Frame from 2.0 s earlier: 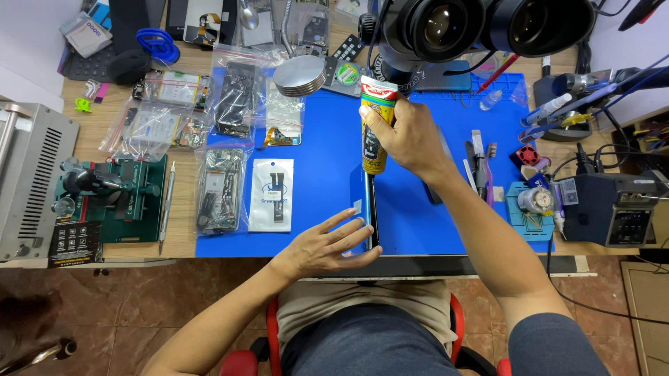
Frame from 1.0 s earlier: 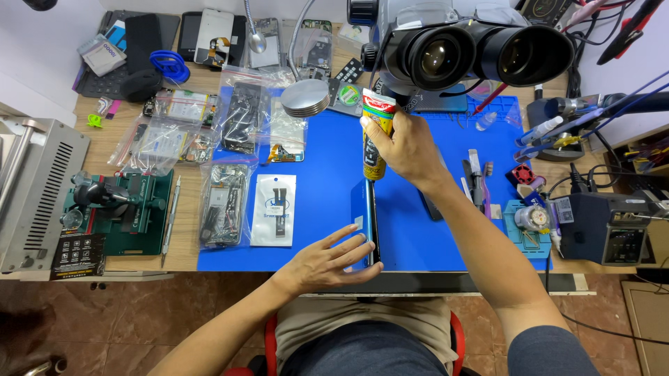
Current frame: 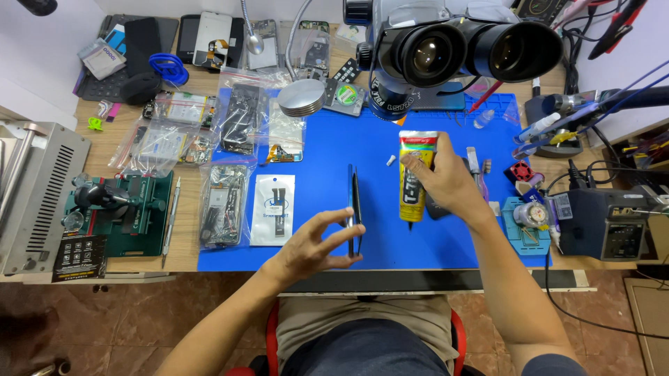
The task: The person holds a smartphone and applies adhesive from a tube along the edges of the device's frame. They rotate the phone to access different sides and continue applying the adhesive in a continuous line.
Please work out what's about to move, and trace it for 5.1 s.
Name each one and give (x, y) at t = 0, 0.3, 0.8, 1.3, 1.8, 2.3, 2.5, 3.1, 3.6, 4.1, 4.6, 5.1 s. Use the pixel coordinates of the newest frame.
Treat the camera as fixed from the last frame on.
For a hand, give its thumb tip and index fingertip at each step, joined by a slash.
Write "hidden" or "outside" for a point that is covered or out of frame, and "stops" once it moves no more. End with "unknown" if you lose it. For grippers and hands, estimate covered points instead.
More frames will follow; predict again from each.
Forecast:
dark blue smartphone: (354, 211) (336, 195) (339, 195) (343, 203) (344, 205) (305, 177) (307, 181) (321, 185) stops
yellow adhesive tube: (415, 178) (401, 210) (408, 226) (408, 226) (408, 226) (399, 210) (401, 212) (461, 184) (428, 175) stops
left hand: (356, 243)/(362, 242) (351, 218)/(332, 167) (335, 204)/(322, 158) (333, 204)/(323, 163) (329, 200)/(319, 164) (241, 168)/(269, 161) (245, 175)/(274, 172) (265, 184)/(290, 193) stops
right hand: (400, 155)/(420, 151) (381, 193)/(390, 183) (348, 227)/(347, 170) (343, 227)/(338, 181) (343, 225)/(337, 179) (381, 219)/(402, 187) (387, 218)/(403, 187) (478, 184)/(461, 173) (459, 167)/(438, 155) (448, 171)/(443, 163) (443, 172)/(444, 158) (442, 171)/(452, 151)

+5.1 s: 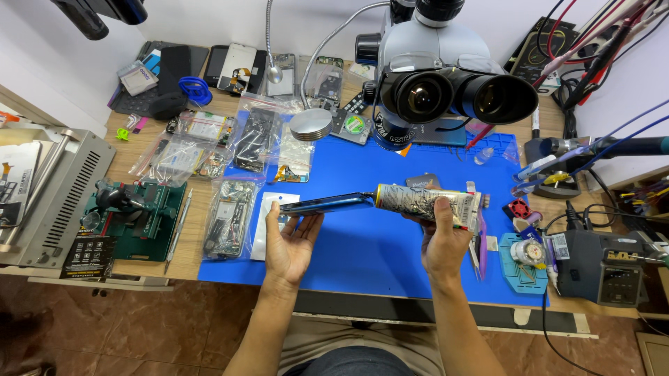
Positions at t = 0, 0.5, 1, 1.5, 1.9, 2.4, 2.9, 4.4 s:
right hand: (440, 200)/(450, 182) (437, 201)/(452, 182) (438, 202)/(450, 184) (438, 202)/(445, 189) (437, 201)/(445, 185) (437, 202)/(443, 189) (437, 201)/(443, 187) (433, 200)/(432, 189)

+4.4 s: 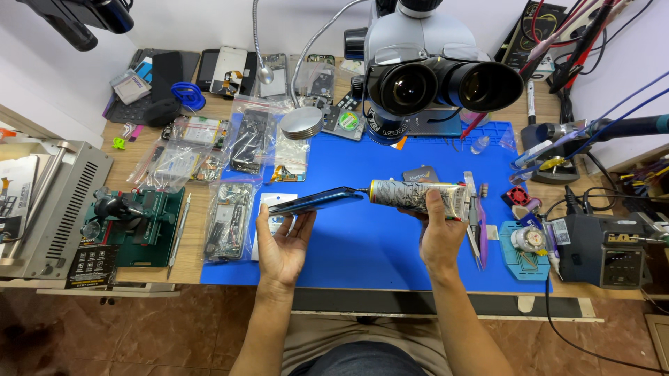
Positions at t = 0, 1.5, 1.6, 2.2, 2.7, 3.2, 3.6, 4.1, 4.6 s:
dark blue smartphone: (314, 201) (311, 200) (311, 199) (310, 200) (309, 199) (311, 201) (305, 200) (291, 199) (300, 202)
yellow adhesive tube: (419, 197) (416, 195) (416, 195) (416, 195) (415, 195) (415, 194) (422, 198) (408, 234) (390, 226)
left hand: (260, 205)/(287, 215) (258, 204)/(286, 214) (258, 205)/(286, 214) (257, 205)/(285, 214) (256, 205)/(284, 214) (259, 205)/(288, 213) (253, 205)/(281, 213) (237, 204)/(266, 211) (246, 205)/(273, 209)
right hand: (427, 193)/(426, 182) (424, 190)/(424, 179) (426, 189)/(421, 179) (423, 190)/(426, 179) (425, 188)/(424, 178) (427, 189)/(427, 178) (461, 198)/(438, 199) (405, 243)/(396, 217) (380, 230)/(384, 204)

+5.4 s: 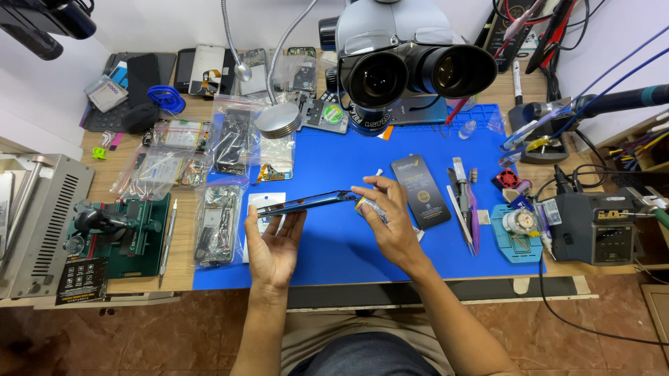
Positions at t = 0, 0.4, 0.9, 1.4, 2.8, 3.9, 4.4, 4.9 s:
dark blue smartphone: (306, 203) (307, 203) (308, 203) (309, 204) (310, 207) (315, 224) (326, 221) (334, 212)
left hand: (250, 205)/(278, 212) (251, 205)/(279, 212) (252, 205)/(280, 213) (254, 205)/(281, 212) (253, 208)/(275, 214) (322, 235)/(298, 187) (341, 241)/(324, 189) (347, 266)/(322, 184)
right hand: (364, 204)/(350, 189) (364, 203)/(351, 189) (365, 204)/(349, 190) (366, 204)/(348, 190) (360, 212)/(350, 192) (332, 248)/(333, 166) (331, 248)/(332, 162) (335, 242)/(355, 142)

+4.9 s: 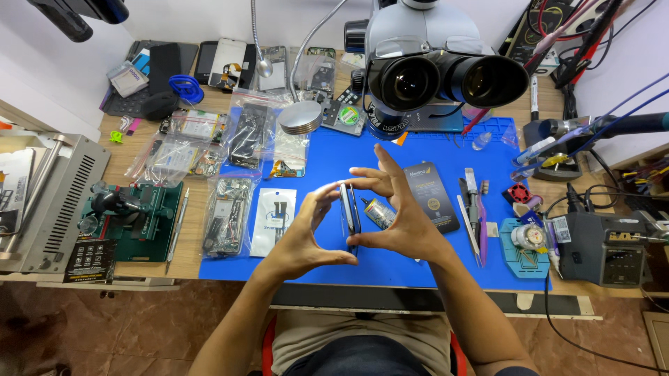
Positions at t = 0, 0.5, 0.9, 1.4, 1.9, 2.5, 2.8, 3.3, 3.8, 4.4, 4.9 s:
dark blue smartphone: (350, 214) (354, 209) (341, 210) (309, 205) (307, 209) (307, 215) (320, 224) (322, 229) (315, 227) stops
yellow adhesive tube: (389, 222) (389, 222) (389, 222) (392, 226) (422, 216) (502, 197) (498, 191) (465, 218) (449, 227) (442, 226) (439, 227)
left hand: (358, 268)/(338, 186) (360, 251)/(347, 198) (347, 247)/(330, 196) (320, 230)/(292, 186) (309, 230)/(289, 187) (303, 234)/(295, 195) (312, 236)/(313, 198) (310, 237)/(320, 204) (297, 229)/(314, 203) (293, 231)/(312, 203) (291, 232)/(311, 203)
right hand: (349, 244)/(377, 146) (353, 238)/(389, 141) (411, 213)/(421, 144) (388, 243)/(398, 206) (436, 229)/(428, 209) (528, 215)/(528, 202) (531, 203)/(512, 182) (475, 224)/(497, 213) (455, 232)/(456, 218) (450, 231)/(451, 222) (446, 232)/(448, 225)

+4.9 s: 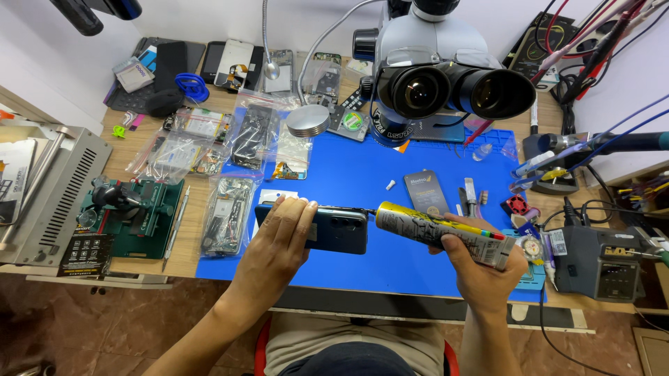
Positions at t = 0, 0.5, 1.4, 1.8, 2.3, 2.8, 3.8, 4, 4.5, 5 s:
dark blue smartphone: (314, 228) (313, 228) (312, 227) (315, 229) (318, 213) (327, 202) stops
yellow adhesive tube: (442, 233) (445, 232) (442, 233) (459, 211) (472, 213) (462, 222) (445, 226) stops
left hand: (294, 232)/(316, 204) (294, 232)/(316, 203) (292, 233)/(312, 202) (305, 245)/(312, 205) (311, 235)/(301, 192) (322, 222)/(307, 183) stops
right hand: (448, 239)/(450, 231) (451, 238)/(455, 227) (449, 239)/(451, 230) (479, 211)/(477, 207) (508, 216)/(474, 210) (487, 223)/(469, 211) (451, 226)/(443, 205) (443, 226)/(437, 206) stops

